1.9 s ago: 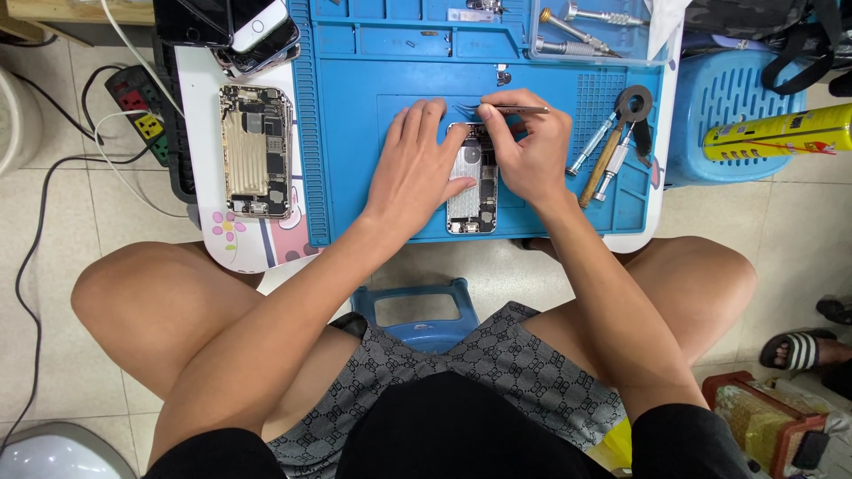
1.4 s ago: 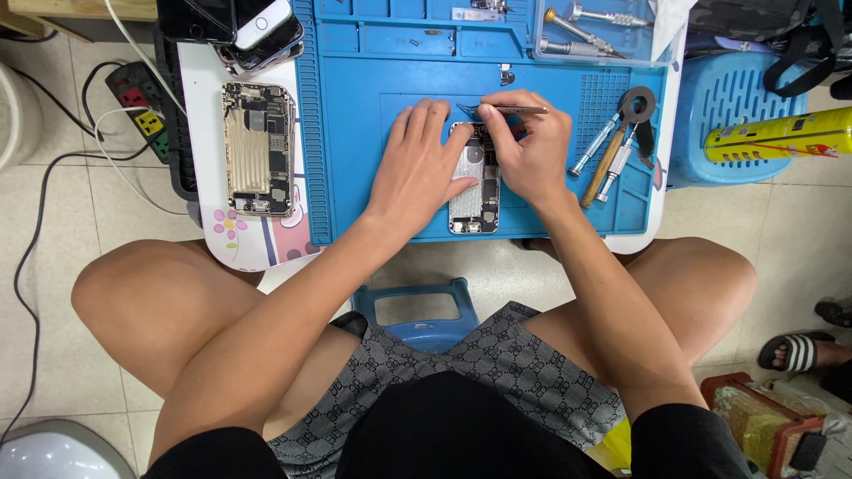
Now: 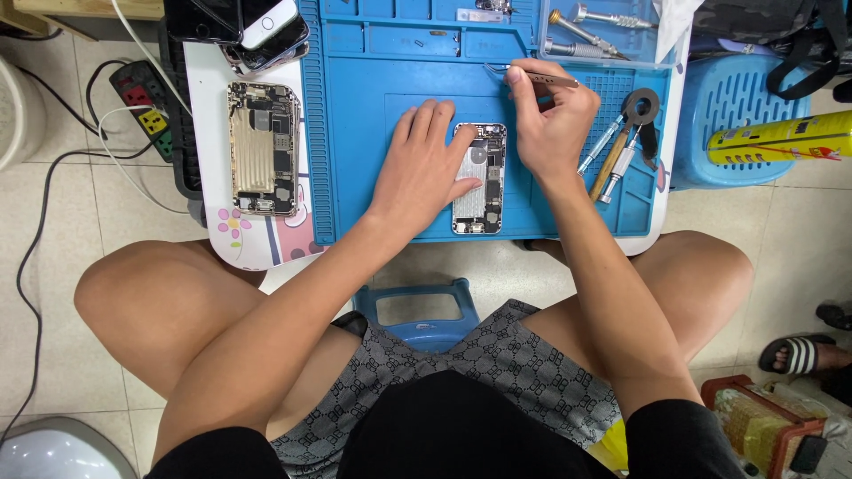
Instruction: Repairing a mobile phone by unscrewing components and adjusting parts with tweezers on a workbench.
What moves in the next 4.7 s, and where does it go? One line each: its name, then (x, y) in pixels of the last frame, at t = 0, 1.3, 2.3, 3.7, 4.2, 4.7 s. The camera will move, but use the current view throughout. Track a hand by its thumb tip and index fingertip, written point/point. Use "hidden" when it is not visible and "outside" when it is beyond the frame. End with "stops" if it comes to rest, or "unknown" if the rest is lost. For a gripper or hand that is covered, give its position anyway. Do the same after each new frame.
curved metal tweezers: (535, 76) (528, 80) (544, 131) (581, 119) (550, 124) (549, 124)
right hand: (513, 71)/(511, 64) (508, 75)/(507, 67) (523, 126)/(518, 128) (570, 112)/(556, 114) (536, 121)/(526, 124) (536, 121)/(525, 123)

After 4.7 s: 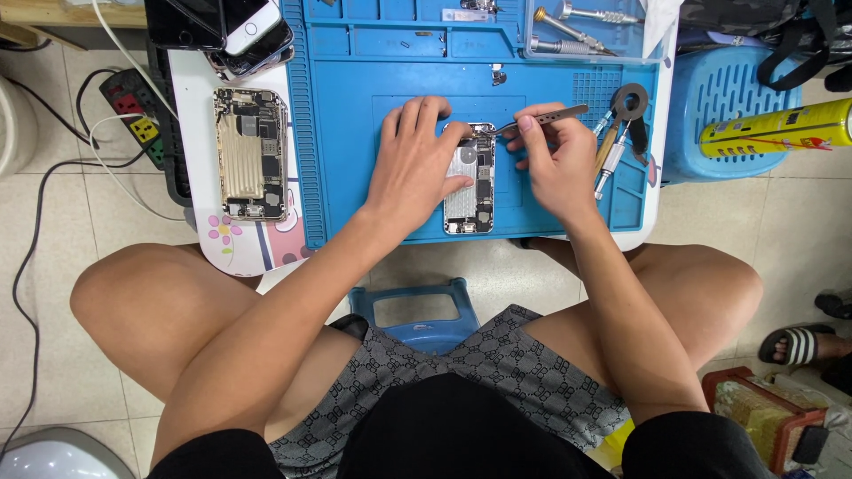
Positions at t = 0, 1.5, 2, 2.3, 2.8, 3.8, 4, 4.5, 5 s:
teal precision screwdriver: (600, 126) (600, 126) (600, 126) (600, 126) (600, 126) (600, 126) (600, 126) (600, 126) (590, 143)
right hand: (527, 117)/(515, 119) (526, 113)/(514, 116) (526, 110)/(514, 115) (528, 110)/(516, 115) (525, 111)/(515, 116) (556, 121)/(547, 104) (551, 131)/(537, 115) (622, 128)/(622, 130) (580, 140)/(589, 137)

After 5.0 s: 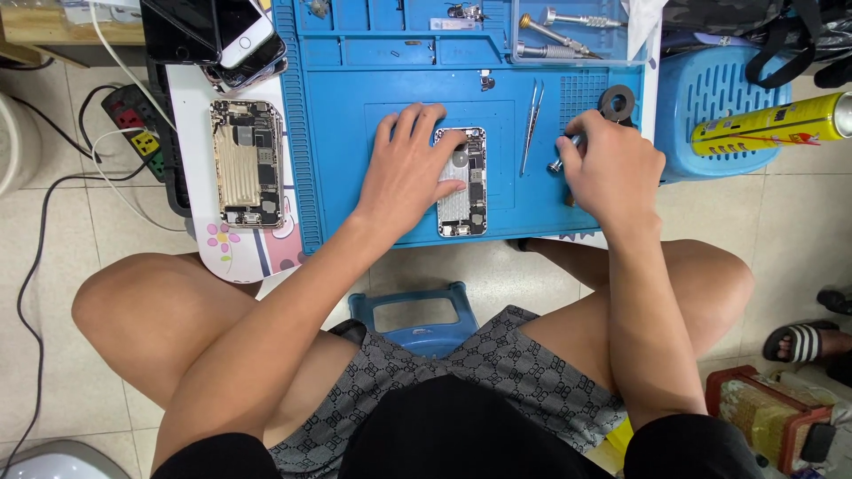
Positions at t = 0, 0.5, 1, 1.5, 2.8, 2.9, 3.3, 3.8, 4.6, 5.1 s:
teal precision screwdriver: (574, 145) (608, 117) (514, 120) (490, 121) (472, 125) (467, 126) (459, 128) (453, 128) (473, 128) (598, 112)
right hand: (569, 142)/(578, 139) (617, 135)/(614, 118) (525, 108)/(527, 115) (486, 114)/(498, 121) (472, 105)/(495, 114) (472, 110)/(490, 113) (480, 122)/(483, 113) (479, 131)/(467, 107) (485, 133)/(485, 118) (587, 106)/(605, 104)

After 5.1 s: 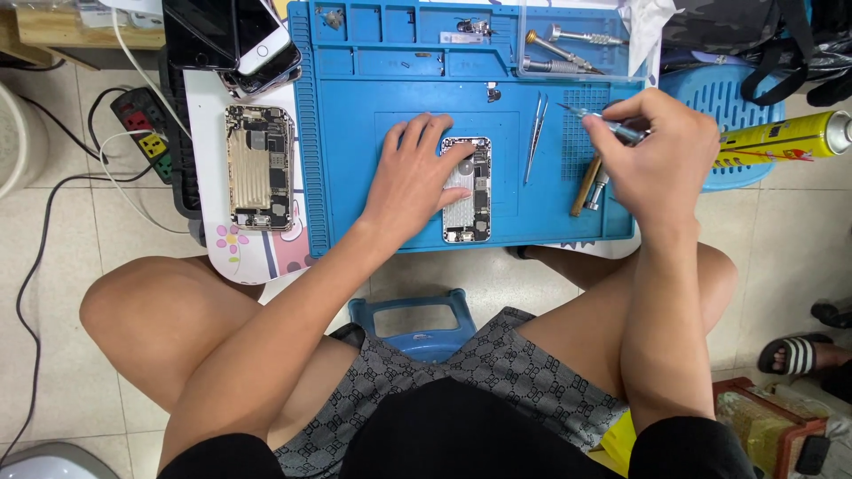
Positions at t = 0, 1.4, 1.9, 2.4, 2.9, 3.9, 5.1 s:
teal precision screwdriver: (608, 125) (575, 147) (575, 147) (575, 147) (575, 147) (575, 147) hidden
silver precision screwdriver: (590, 37) (584, 34) (608, 24) (515, 129) (502, 122) (501, 124) (491, 128)
right hand: (592, 116)/(609, 115) (569, 61)/(573, 46) (594, 42)/(589, 32) (505, 138)/(527, 88) (489, 132)/(518, 97) (487, 132)/(515, 100) (485, 125)/(500, 123)

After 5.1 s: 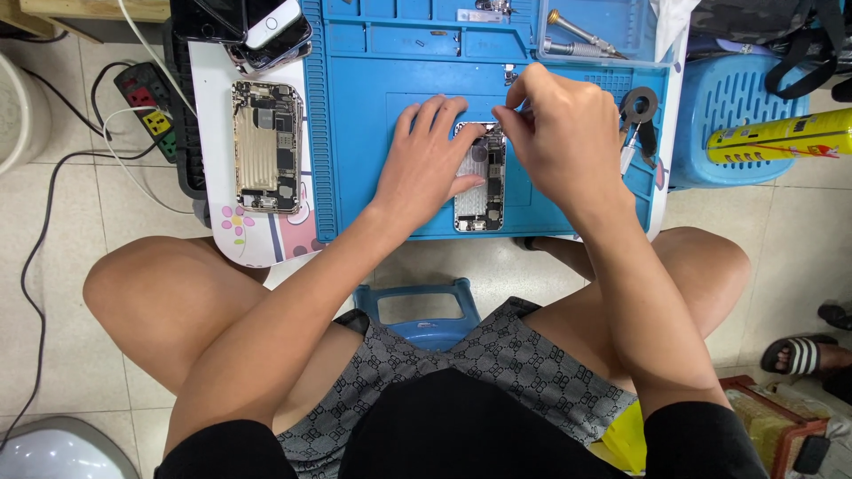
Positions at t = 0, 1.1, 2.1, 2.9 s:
silver precision screwdriver: (514, 112) (514, 119) (520, 119) (535, 100)
left hand: (476, 178)/(474, 127) (475, 178)/(473, 127) (477, 179)/(473, 124) (477, 184)/(457, 100)
right hand: (506, 110)/(521, 107) (514, 127)/(504, 110) (514, 121)/(518, 95) (525, 96)/(544, 85)

